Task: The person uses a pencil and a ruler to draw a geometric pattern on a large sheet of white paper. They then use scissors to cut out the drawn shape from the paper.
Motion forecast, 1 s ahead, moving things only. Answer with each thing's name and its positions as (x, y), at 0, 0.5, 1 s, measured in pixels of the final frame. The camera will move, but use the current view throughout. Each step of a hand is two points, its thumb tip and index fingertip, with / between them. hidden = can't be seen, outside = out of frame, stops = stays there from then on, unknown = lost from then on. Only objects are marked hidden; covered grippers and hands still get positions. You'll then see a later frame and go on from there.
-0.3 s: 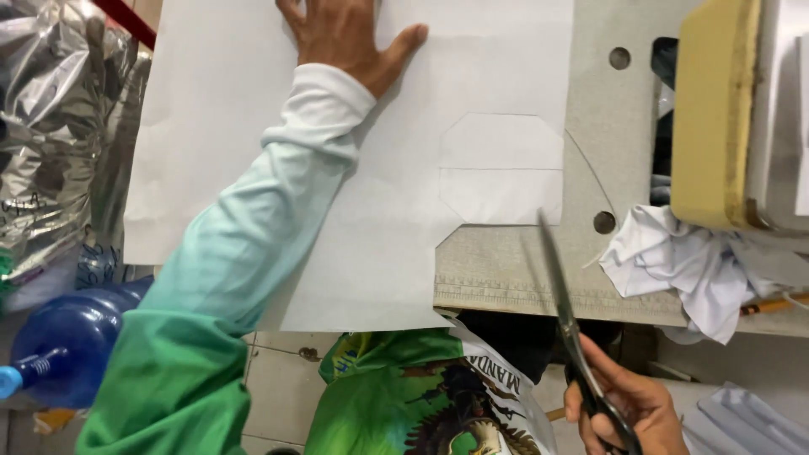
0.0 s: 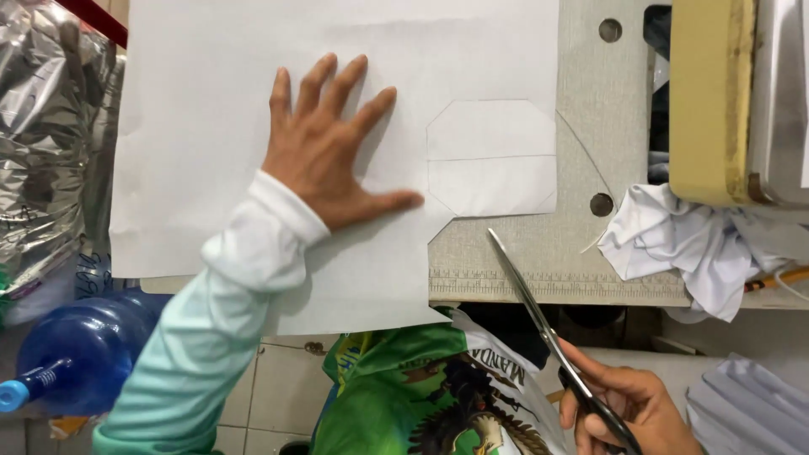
black-handled scissors: (554, 343) (552, 345) (604, 358)
large white paper sheet with drawn pattern: (341, 145) (330, 172) (323, 173)
left hand: (418, 193)/(390, 82) (419, 234)/(392, 117) (421, 231)/(393, 114)
right hand: (582, 420)/(565, 343) (603, 411)/(564, 340) (655, 433)/(618, 363)

